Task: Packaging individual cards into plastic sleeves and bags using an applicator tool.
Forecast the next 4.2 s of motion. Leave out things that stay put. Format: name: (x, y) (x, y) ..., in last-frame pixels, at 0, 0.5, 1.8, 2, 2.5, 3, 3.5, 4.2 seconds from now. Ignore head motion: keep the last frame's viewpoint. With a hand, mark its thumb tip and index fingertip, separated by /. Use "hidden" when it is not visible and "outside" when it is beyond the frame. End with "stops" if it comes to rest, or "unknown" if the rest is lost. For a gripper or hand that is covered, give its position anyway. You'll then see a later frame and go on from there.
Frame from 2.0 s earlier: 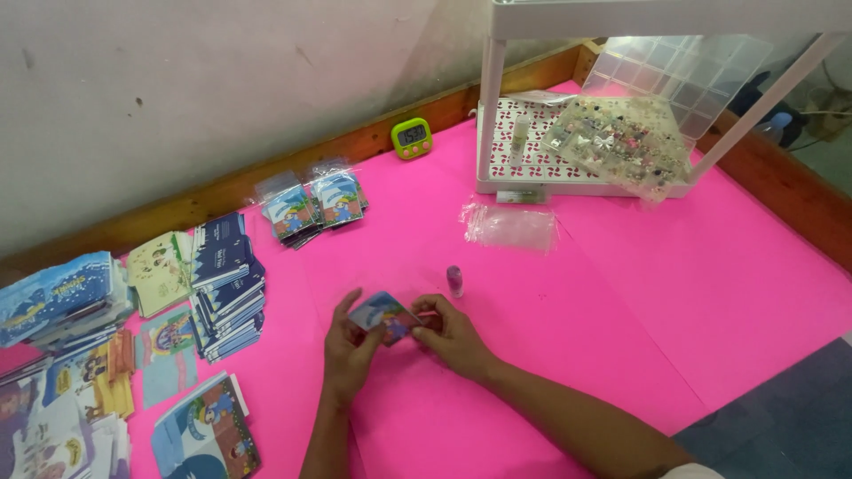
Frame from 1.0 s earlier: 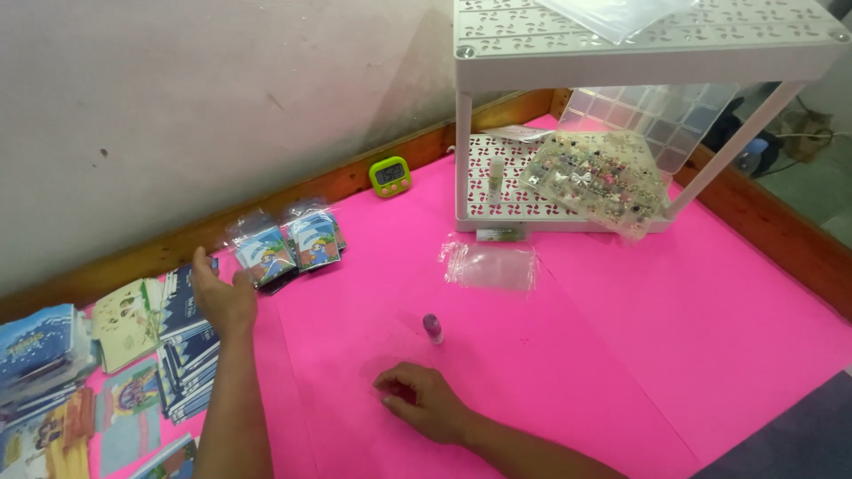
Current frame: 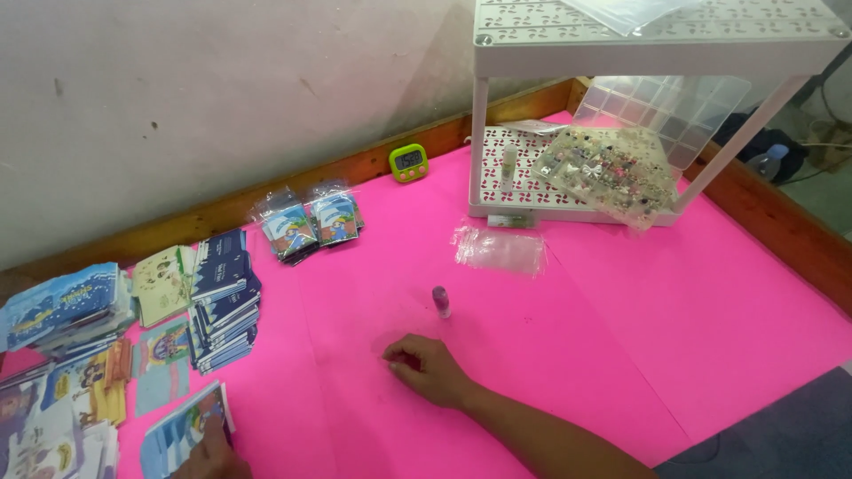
foldable cartoon card with white back: (184, 432) (363, 389) (348, 404) (344, 405) (338, 404) (338, 405) (355, 381) (353, 381)
purple and white glue stick: (441, 302) (441, 302) (441, 302) (441, 302) (440, 302) (413, 323) (413, 326) (393, 334)
left hand: (211, 425)/(205, 398) (344, 365)/(353, 343) (367, 356)/(365, 357) (361, 355)/(365, 351) (391, 383)/(396, 378) (422, 405)/(421, 390) (421, 418)/(440, 412) (424, 419)/(441, 408)
right hand: (393, 364)/(386, 359) (398, 350)/(394, 327) (393, 369)/(382, 362) (401, 344)/(403, 330) (435, 312)/(446, 278) (416, 323)/(425, 299) (409, 336)/(430, 311) (394, 344)/(393, 315)

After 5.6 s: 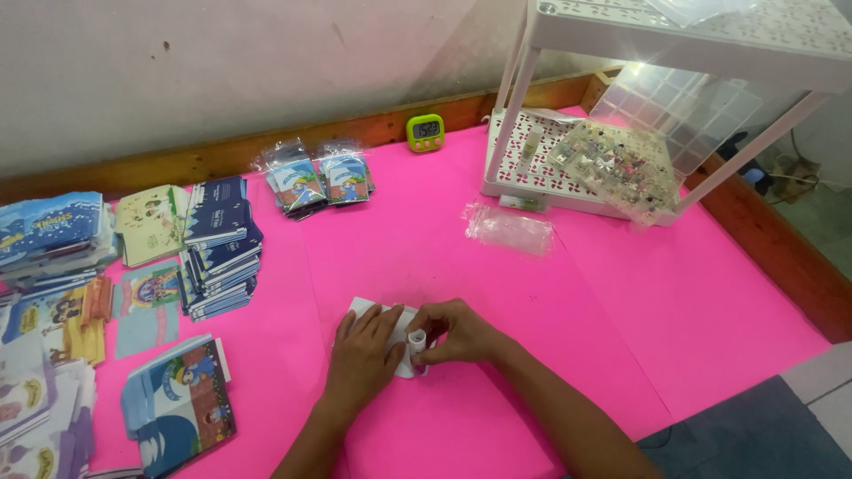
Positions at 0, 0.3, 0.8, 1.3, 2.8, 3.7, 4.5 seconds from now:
purple and white glue stick: (417, 349) (416, 354) (430, 331) (437, 311) (444, 270) stops
left hand: (396, 344)/(398, 309) (395, 343)/(398, 311) (394, 342)/(399, 315) (403, 342)/(399, 320) (402, 350)/(424, 318) (402, 340)/(414, 321) (399, 346)/(415, 321)
right hand: (415, 361)/(411, 339) (414, 369)/(410, 353) (425, 346)/(424, 328) (431, 324)/(432, 308) (444, 283)/(439, 268) (443, 331)/(451, 320) (447, 343)/(448, 319)

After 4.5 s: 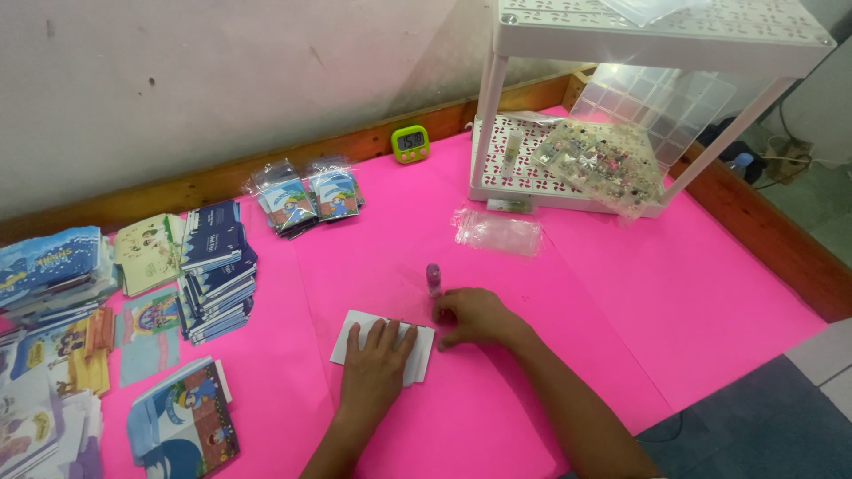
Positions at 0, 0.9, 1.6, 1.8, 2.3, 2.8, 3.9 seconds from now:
left hand: (395, 355)/(409, 329) (385, 359)/(419, 334) (381, 390)/(414, 380) (369, 370)/(391, 356) (342, 334)/(344, 316) (354, 338)/(340, 300) (386, 348)/(388, 313)
right hand: (442, 349)/(441, 325) (417, 333)/(427, 284) (419, 334)/(427, 284) (421, 332)/(424, 318) (420, 336)/(405, 330) (420, 335)/(404, 329) (409, 339)/(411, 333)

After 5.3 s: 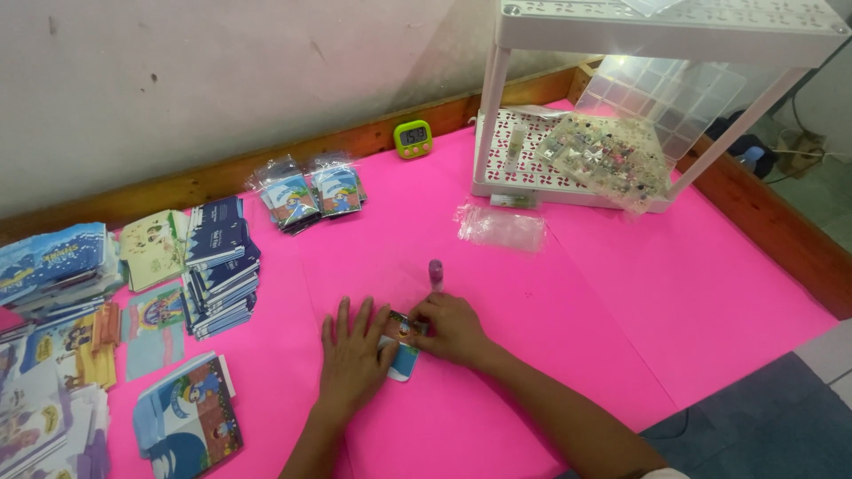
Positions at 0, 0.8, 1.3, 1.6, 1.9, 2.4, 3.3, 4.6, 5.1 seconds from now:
foldable cartoon card with white back: (398, 346) (398, 332) (380, 319) (360, 310) (357, 311) (366, 310) (356, 310) (380, 319) (362, 318)
clear plastic sleeve: hidden hidden hidden hidden (502, 229) (469, 256) (405, 357) (401, 337) (388, 361)
left hand: (392, 343)/(385, 308) (374, 332)/(379, 338) (378, 333)/(358, 300) (358, 326)/(365, 315) (359, 327)/(365, 312) (364, 331)/(373, 318) (363, 326)/(363, 331) (384, 343)/(389, 337) (356, 336)/(353, 346)
right hand: (405, 339)/(413, 325) (414, 317)/(410, 310) (401, 323)/(407, 335) (452, 305)/(447, 292) (484, 263)/(492, 245) (472, 253)/(473, 252) (418, 326)/(406, 311) (431, 302)/(432, 308) (456, 304)/(402, 362)

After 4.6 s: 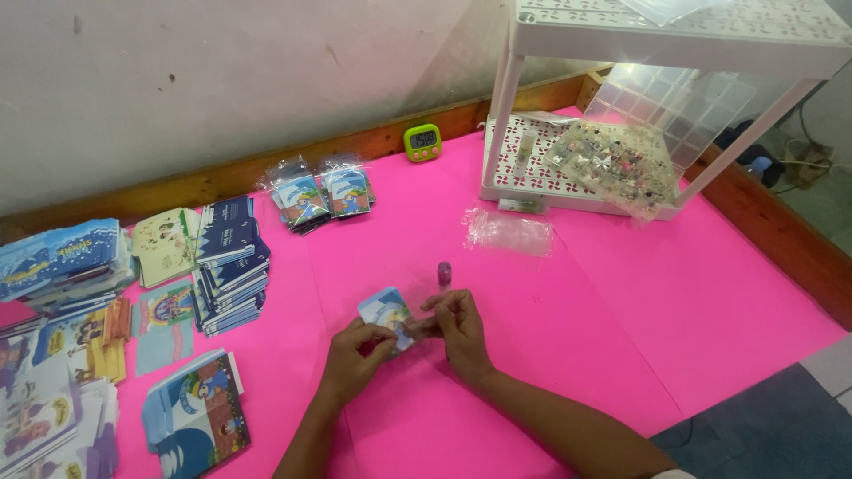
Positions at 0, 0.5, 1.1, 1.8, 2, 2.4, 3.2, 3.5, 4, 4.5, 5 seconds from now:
foldable cartoon card with white back: (387, 319) (369, 318) (366, 311) (362, 311) (371, 322) (370, 321) (373, 322) (370, 319) (370, 328) (363, 336) (367, 340)
clear plastic sleeve: (409, 338) (396, 361) (418, 381) (422, 389) (418, 390) (419, 390) (416, 387) (413, 386) (421, 370) stops
left hand: (391, 343)/(396, 338) (363, 336)/(361, 346) (361, 326)/(372, 330) (367, 328)/(329, 284) (369, 331)/(351, 296) (368, 330)/(345, 301) (372, 331)/(352, 299) (371, 329)/(349, 296) (368, 334)/(354, 301) (363, 330)/(340, 295) (368, 334)/(351, 302)
right hand: (439, 304)/(440, 309) (464, 305)/(410, 362) (396, 353)/(393, 351) (396, 354)/(399, 353) (396, 353)/(399, 352) (396, 361)/(397, 356) (398, 358)/(395, 311) (403, 353)/(397, 305) (407, 335)/(400, 325) stops

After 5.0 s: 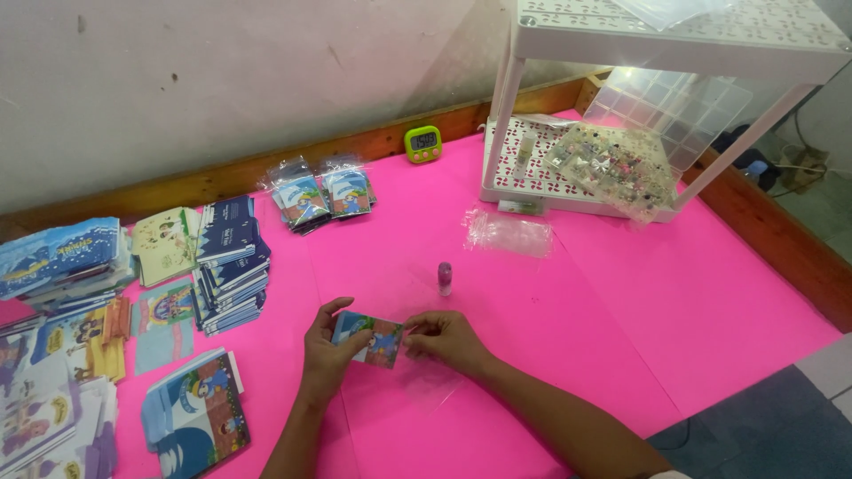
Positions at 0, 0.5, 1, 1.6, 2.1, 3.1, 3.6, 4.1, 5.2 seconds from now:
foldable cartoon card with white back: (367, 339) (364, 335) (357, 330) (377, 348) (380, 339) (401, 334) (407, 341) (408, 344) (394, 329)
clear plastic sleeve: (423, 371) (427, 372) (424, 374) (424, 375) (420, 373) (404, 339) (405, 336) (403, 335) (396, 320)
left hand: (368, 333)/(352, 302) (364, 331)/(349, 305) (355, 325)/(333, 315) (378, 342)/(375, 309) (384, 339)/(363, 291) (381, 330)/(382, 309) (381, 328)/(381, 317) (381, 331)/(381, 326) (381, 339)/(371, 303)

